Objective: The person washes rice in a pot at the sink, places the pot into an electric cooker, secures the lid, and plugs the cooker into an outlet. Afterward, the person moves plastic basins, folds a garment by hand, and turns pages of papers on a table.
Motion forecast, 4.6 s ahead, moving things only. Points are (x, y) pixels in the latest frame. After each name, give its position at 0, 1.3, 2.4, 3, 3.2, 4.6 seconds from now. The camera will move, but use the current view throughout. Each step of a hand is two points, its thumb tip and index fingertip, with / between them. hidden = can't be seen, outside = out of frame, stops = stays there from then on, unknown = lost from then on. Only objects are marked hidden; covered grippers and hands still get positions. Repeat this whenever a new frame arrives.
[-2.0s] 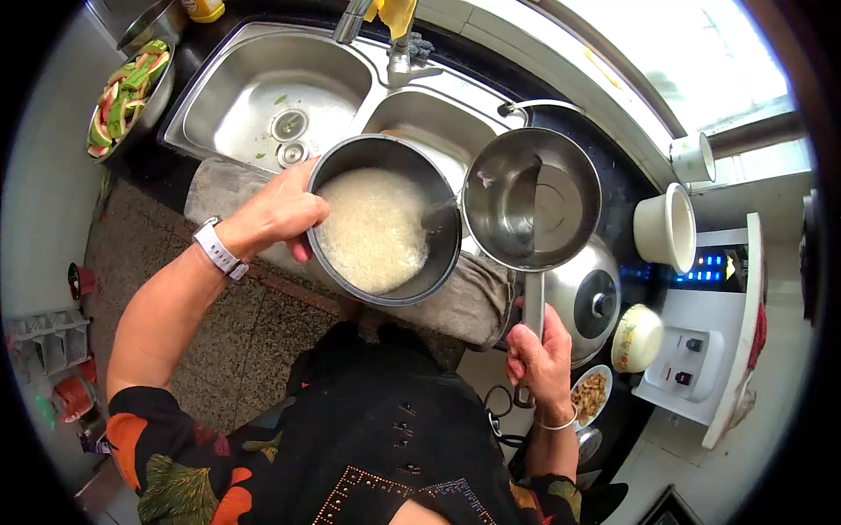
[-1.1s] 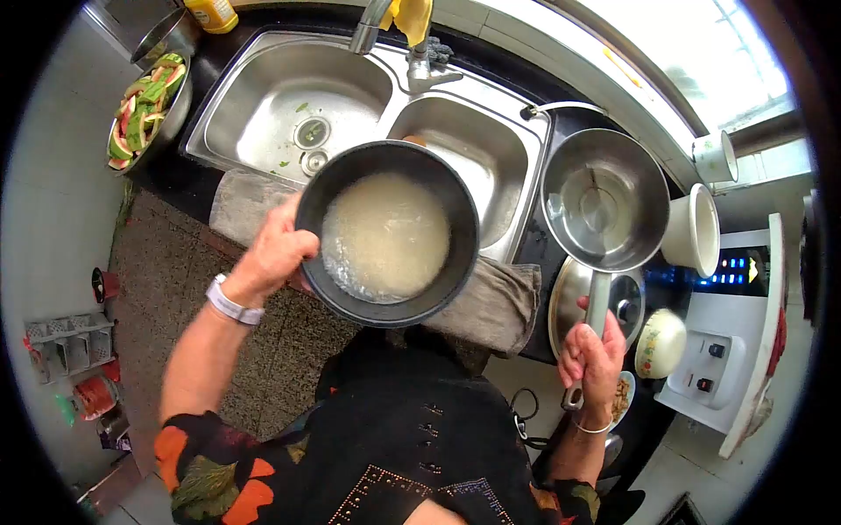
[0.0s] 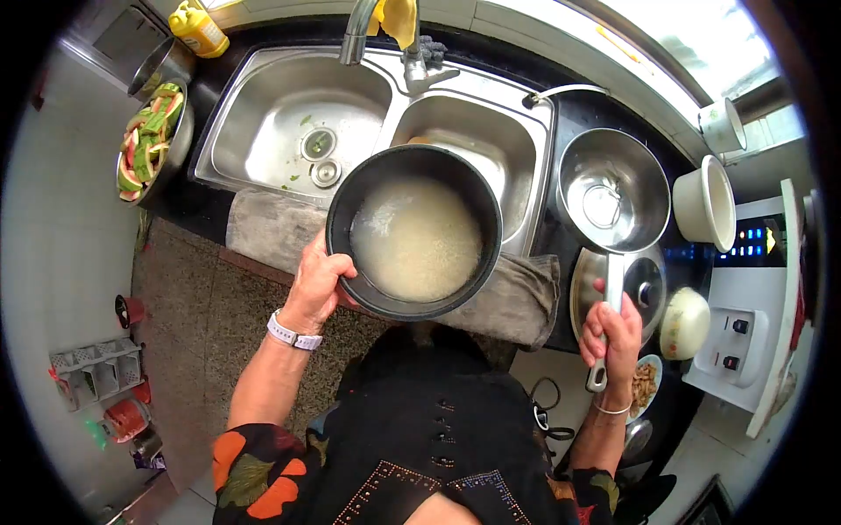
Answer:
dark inner pot with rice: (414, 232) (443, 258) (508, 301) (444, 348) (423, 363) (191, 456)
steel saucepan with long handle: (614, 192) (673, 292) (690, 450) (688, 406) (688, 407) hidden
left hand: (350, 267)/(358, 226) (373, 275)/(390, 230) (453, 336)/(468, 285) (400, 405)/(389, 356) (386, 417)/(369, 374) (208, 481)/(198, 474)
right hand: (606, 304)/(597, 282) (632, 391)/(631, 363) (678, 442)/(668, 449) (684, 415)/(679, 412) (681, 406)/(677, 405) (156, 350)/(156, 344)

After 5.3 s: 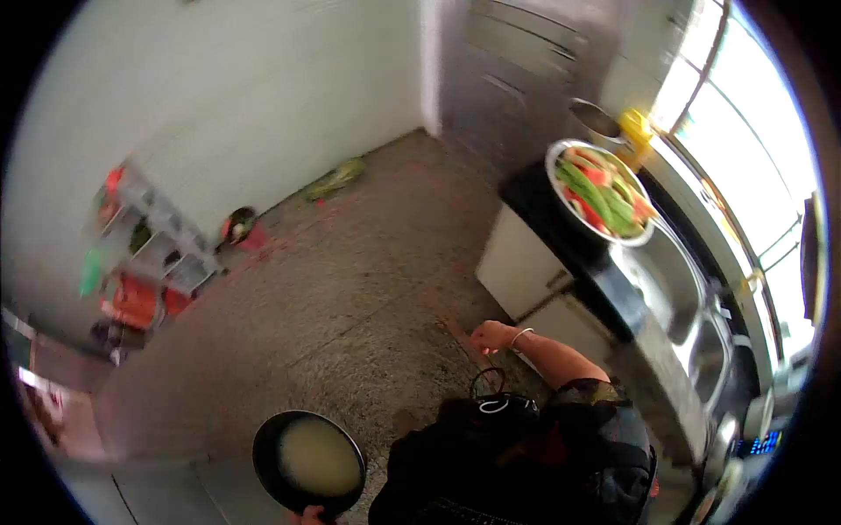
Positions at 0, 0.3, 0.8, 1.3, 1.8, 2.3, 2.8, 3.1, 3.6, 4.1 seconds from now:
dark inner pot with rice: (309, 463) (317, 405) (435, 343) (546, 331) (612, 323) (690, 347) (701, 374) (708, 365) (705, 356) (710, 367)
gray towel: (670, 394) (670, 394) (680, 376) (676, 386) (712, 381) (747, 397) (744, 419) (742, 422) (749, 415) (745, 415)
left hand: (312, 501)/(306, 490) (303, 447)/(290, 420) (412, 382)/(394, 346) (532, 357)/(524, 313) (596, 326)/(600, 292) (685, 346)/(689, 319) (704, 373)/(706, 351) (709, 366)/(713, 344) (705, 362)/(708, 338) (712, 366)/(714, 345)
right hand: (474, 344)/(477, 347) (576, 355)/(574, 356) (626, 384)/(628, 378) (620, 394)/(619, 387) (665, 395)/(659, 386) (658, 406)/(665, 391) (704, 379)/(700, 364) (698, 378)/(697, 361) (695, 389)/(696, 381) (707, 372)/(706, 358)

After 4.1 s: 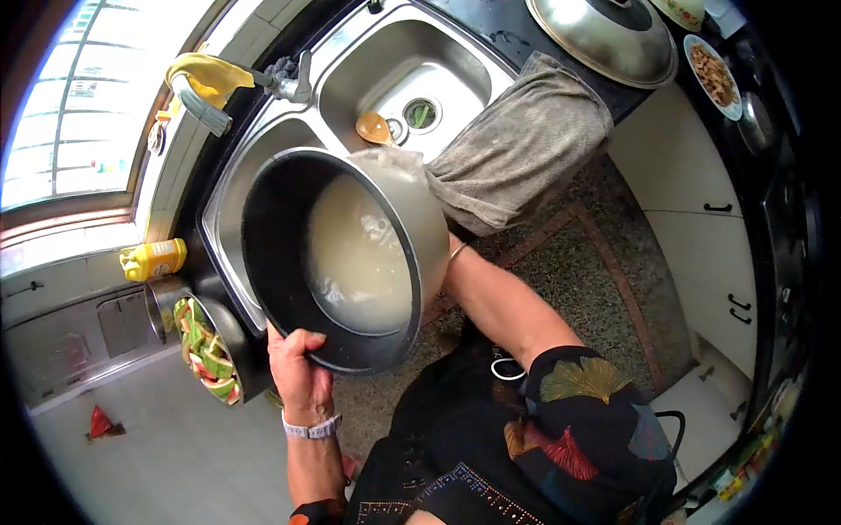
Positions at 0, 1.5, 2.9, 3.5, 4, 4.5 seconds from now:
dark inner pot with rice: (342, 260) (274, 366) (296, 439) (316, 479) (360, 510) outside
gray towel: (506, 151) (331, 265) hidden hidden hidden hidden
left hand: (317, 339)/(289, 284) (277, 428)/(249, 395) (312, 454)/(306, 453) (331, 487)/(330, 488) (372, 513)/(376, 517) outside
right hand: (377, 194)/(345, 207) (329, 281)/(319, 276) (303, 350)/(294, 325) (283, 450)/(286, 447) (314, 486)/(315, 482) outside

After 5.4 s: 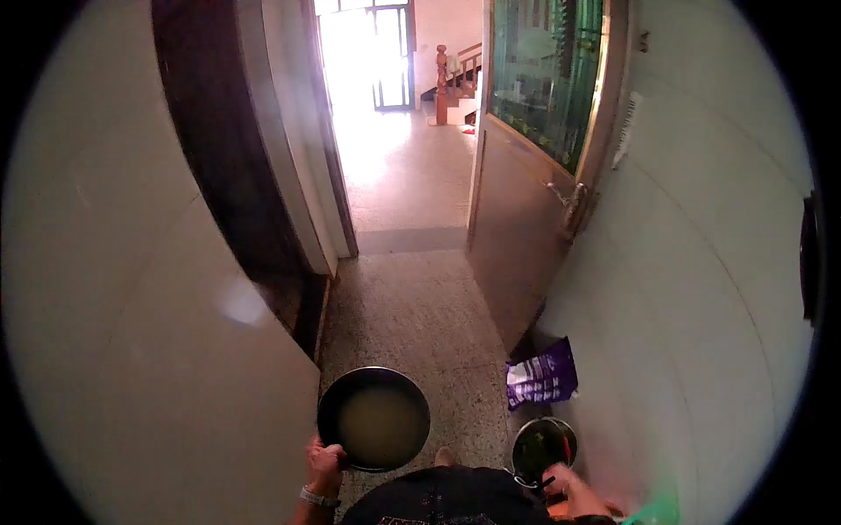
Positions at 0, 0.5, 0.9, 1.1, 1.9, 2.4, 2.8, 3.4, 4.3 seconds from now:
dark inner pot with rice: (373, 419) (381, 264) (391, 187) (391, 163) (378, 122) (351, 118) (316, 122) (274, 129) (232, 161)
left hand: (338, 453)/(331, 422) (357, 277)/(353, 261) (373, 190)/(371, 183) (376, 166)/(372, 162) (365, 124)/(363, 123) (347, 119)/(341, 120) (314, 122)/(308, 124) (276, 126)/(269, 130) (238, 157)/(233, 162)
right hand: (544, 485)/(544, 483) (422, 237)/(423, 243) (413, 181)/(413, 187) (411, 156)/(410, 161) (390, 115)/(390, 118) (361, 111)/(362, 113) (323, 115)/(324, 117) (276, 123)/(278, 125) (230, 154)/(230, 157)

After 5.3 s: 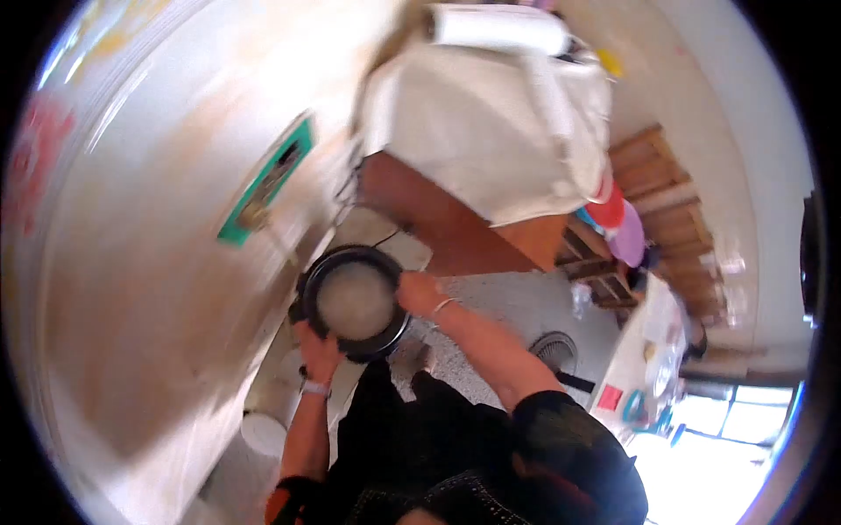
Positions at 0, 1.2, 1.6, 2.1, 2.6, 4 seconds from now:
black and silver cooker lid: (595, 457) (595, 457) (595, 456) (591, 461) (584, 414) (351, 311)
left hand: (333, 332)/(311, 315) (323, 361)/(318, 356) (368, 389)/(363, 392) (345, 411)/(344, 405) (370, 419)/(367, 414) (336, 456)/(334, 452)
right hand: (404, 293)/(406, 289) (601, 433)/(603, 422) (599, 470)/(612, 455) (594, 470)/(608, 456) (596, 434)/(608, 412) (354, 329)/(349, 296)

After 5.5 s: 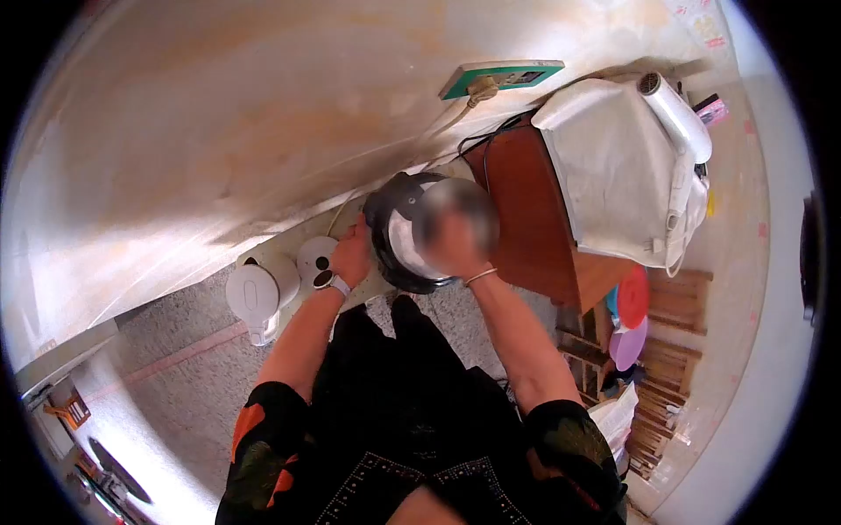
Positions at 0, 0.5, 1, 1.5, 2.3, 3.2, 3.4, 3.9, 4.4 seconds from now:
black power cord: (481, 142) (481, 142) (481, 142) (481, 142) (481, 142) (481, 142) (481, 142) (490, 131) (505, 140)
left hand: (364, 250)/(358, 212) (367, 216)/(387, 180) (376, 219)/(416, 184) (375, 213)/(405, 190) (364, 223)/(390, 196) stops
right hand: (428, 239)/(440, 211) (431, 230)/(436, 204) (431, 230)/(434, 215) (429, 234)/(429, 218) (437, 249)/(437, 218) (443, 198)/(443, 195) (442, 198)/(446, 192) (479, 141)/(475, 143) (490, 153)/(478, 156)

